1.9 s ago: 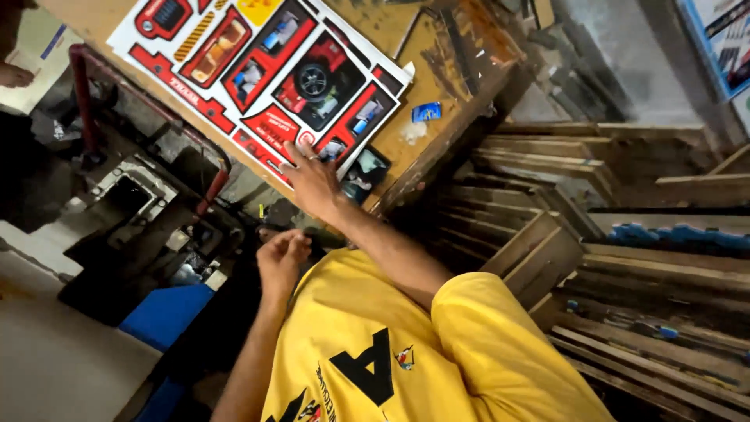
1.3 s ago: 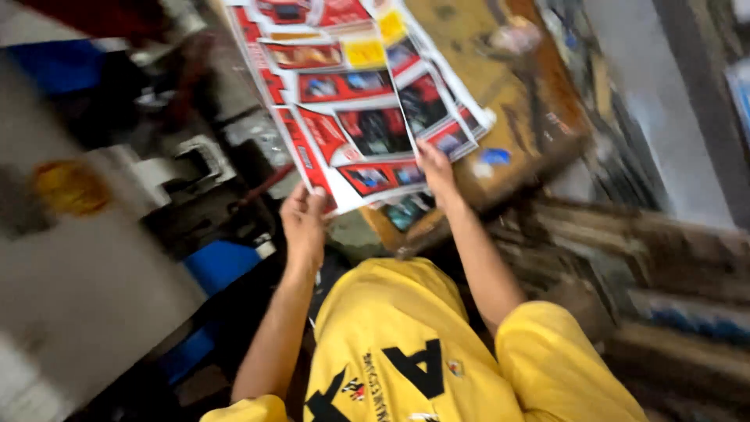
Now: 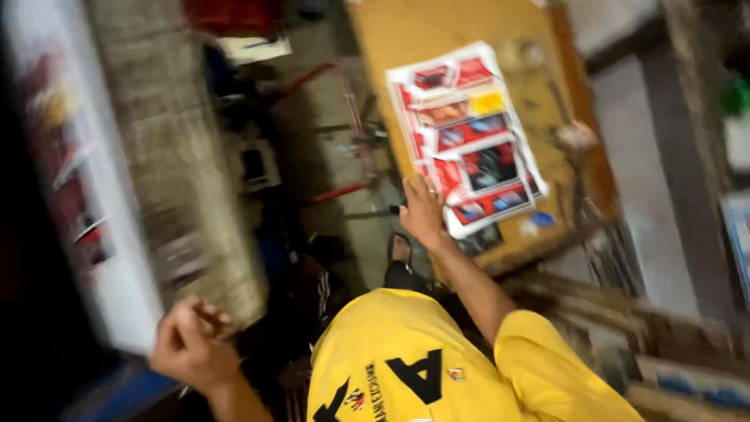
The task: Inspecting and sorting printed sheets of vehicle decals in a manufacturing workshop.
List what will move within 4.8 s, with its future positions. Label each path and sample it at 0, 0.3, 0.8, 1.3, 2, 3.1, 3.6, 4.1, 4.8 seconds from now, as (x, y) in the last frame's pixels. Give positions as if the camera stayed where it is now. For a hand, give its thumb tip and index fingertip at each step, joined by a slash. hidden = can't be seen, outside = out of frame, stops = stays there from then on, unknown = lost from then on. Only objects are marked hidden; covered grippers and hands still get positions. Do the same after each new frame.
red vehicle decal sheet: (464, 138) (464, 138) (441, 142) (370, 133) (192, 127) hidden hidden (125, 133) hidden
red vehicle decal sheet: hidden hidden hidden (460, 126) (460, 126) (460, 126) (460, 126) (290, 90) (110, 122)
left hand: (197, 295)/(209, 292) (404, 260)/(402, 254) (434, 210)/(441, 213) (374, 208)/(376, 203) (155, 222)/(160, 230) unknown
right hand: (403, 207)/(404, 182) (425, 225)/(434, 192) (463, 203)/(473, 180) (438, 196)/(429, 180) (254, 185)/(240, 165) unknown

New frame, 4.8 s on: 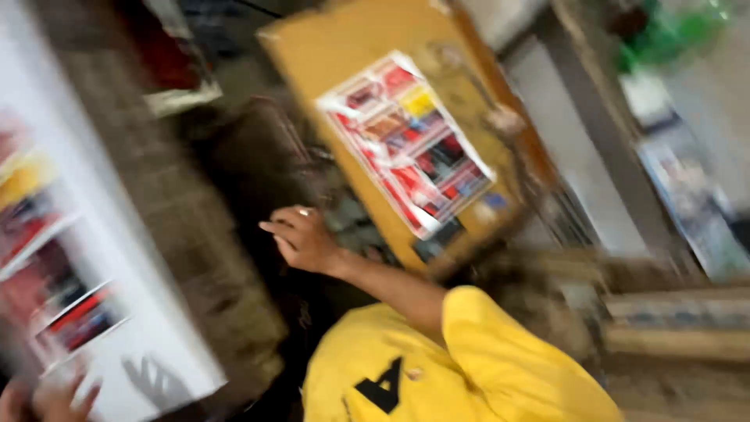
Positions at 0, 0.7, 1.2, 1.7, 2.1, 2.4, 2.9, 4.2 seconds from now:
red vehicle decal sheet: (407, 143) (407, 143) (407, 143) (409, 143) (417, 138) (417, 138) (420, 141) (192, 160)
right hand: (281, 233)/(267, 220) (407, 220)/(403, 202) (404, 227)/(398, 200) (459, 181)/(480, 160) (400, 229)/(407, 190) (400, 230)/(396, 199) (410, 222)/(400, 212) (320, 201)/(305, 183)

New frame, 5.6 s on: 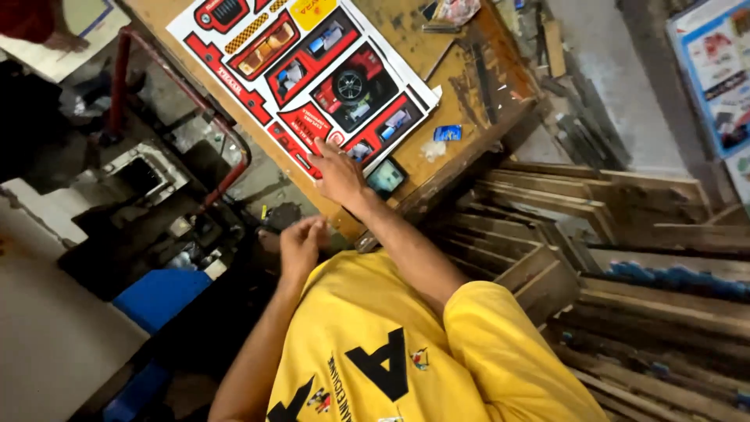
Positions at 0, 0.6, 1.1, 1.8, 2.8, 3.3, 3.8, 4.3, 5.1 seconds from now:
red vehicle decal sheet: (307, 68) (307, 68) (189, 119) outside hidden hidden outside hidden hidden
red vehicle decal sheet: hidden hidden (343, 60) (343, 60) (301, 68) (163, 133) outside outside outside
left hand: (319, 222)/(325, 219) (316, 205)/(320, 197) (135, 232)/(150, 227) (11, 366)/(21, 364) (311, 175)/(320, 176) (172, 248)/(181, 239) (28, 286)/(49, 287) (0, 383)/outside (305, 199)/(313, 200)
right hand: (317, 184)/(309, 153) (321, 187)/(307, 154) (286, 128)/(276, 101) (66, 256)/(22, 248) (333, 159)/(335, 128) (297, 175)/(289, 155) (79, 236)/(57, 205) (143, 236)/(111, 225) (309, 176)/(301, 150)

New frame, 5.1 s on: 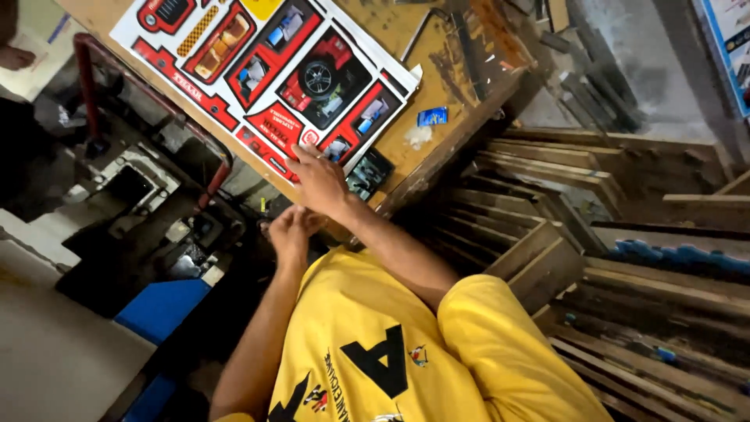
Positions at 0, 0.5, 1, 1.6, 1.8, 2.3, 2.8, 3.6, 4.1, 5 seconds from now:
red vehicle decal sheet: (267, 61) (258, 97) outside outside outside outside outside outside hidden hidden
red vehicle decal sheet: hidden (331, 46) (331, 46) (331, 46) (331, 46) (331, 46) (243, 58) outside outside outside
left hand: (300, 206)/(308, 206) (241, 208)/(243, 193) (41, 331)/(68, 325) (49, 353)/(57, 356) outside (275, 244)/(278, 238) (261, 172)/(262, 163) (35, 304)/(53, 304) outside (271, 200)/(280, 204)
right hand: (300, 183)/(289, 157) (352, 140)/(359, 111) (92, 212)/(73, 192) (77, 264)/(33, 262) (214, 203)/(192, 174) (274, 187)/(268, 159) (353, 110)/(357, 81) (40, 262)/(22, 243) (71, 273)/(35, 274) (275, 182)/(266, 153)

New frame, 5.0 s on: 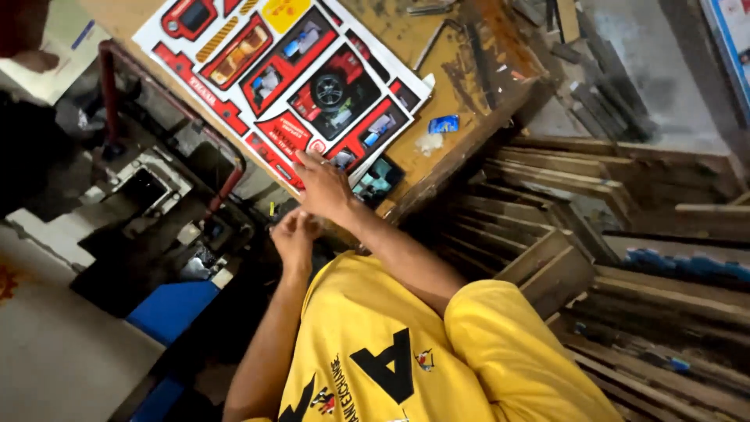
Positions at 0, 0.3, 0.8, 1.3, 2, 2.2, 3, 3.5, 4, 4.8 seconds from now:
red vehicle decal sheet: (279, 73) (275, 76) (94, 177) (0, 226) hidden hidden hidden outside hidden hidden
red vehicle decal sheet: hidden hidden (270, 87) (270, 87) (270, 87) (270, 87) (220, 141) outside outside hidden
left hand: (298, 208)/(307, 213) (294, 174)/(302, 170) (103, 324)/(122, 310) (58, 306)/(69, 309) (176, 326)/(176, 313) (273, 265)/(276, 258) (209, 242)/(209, 222) (49, 306)/(68, 304) (70, 350)/(73, 354) (294, 239)/(298, 234)
right hand: (304, 191)/(296, 163) (363, 127)/(367, 97) (222, 172)/(207, 162) (73, 252)/(41, 233) (293, 204)/(285, 164) (295, 200)/(284, 167) (323, 164)/(316, 138) (67, 212)/(41, 193) (59, 270)/(24, 273) (287, 196)/(278, 169)

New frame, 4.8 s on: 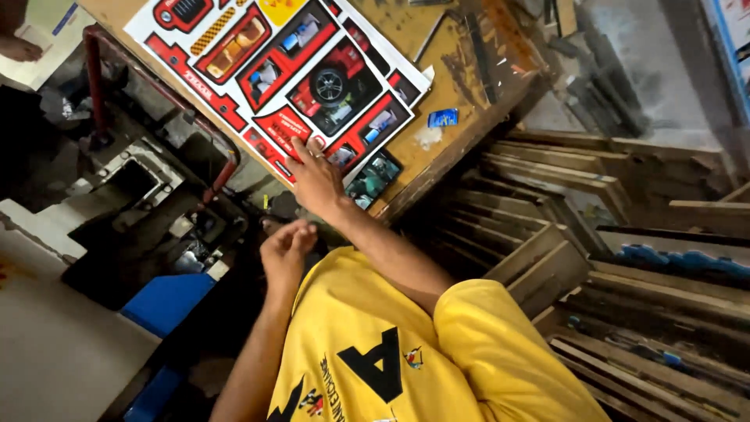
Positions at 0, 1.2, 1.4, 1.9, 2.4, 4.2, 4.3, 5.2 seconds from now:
red vehicle decal sheet: (279, 68) outside (8, 217) hidden hidden hidden hidden hidden
red vehicle decal sheet: hidden hidden hidden hidden hidden (194, 126) (194, 126) (263, 69)
left hand: (305, 230)/(308, 225) (44, 312)/(63, 309) (54, 310)/(69, 310) outside (296, 237)/(297, 230) (44, 356)/(41, 357) (3, 421)/outside (295, 156)/(283, 137)
right hand: (296, 186)/(288, 159) (70, 232)/(41, 213) (73, 256)/(47, 239) (245, 205)/(226, 177) (289, 192)/(282, 161) (64, 266)/(23, 267) (166, 215)/(137, 201) (314, 133)/(319, 98)

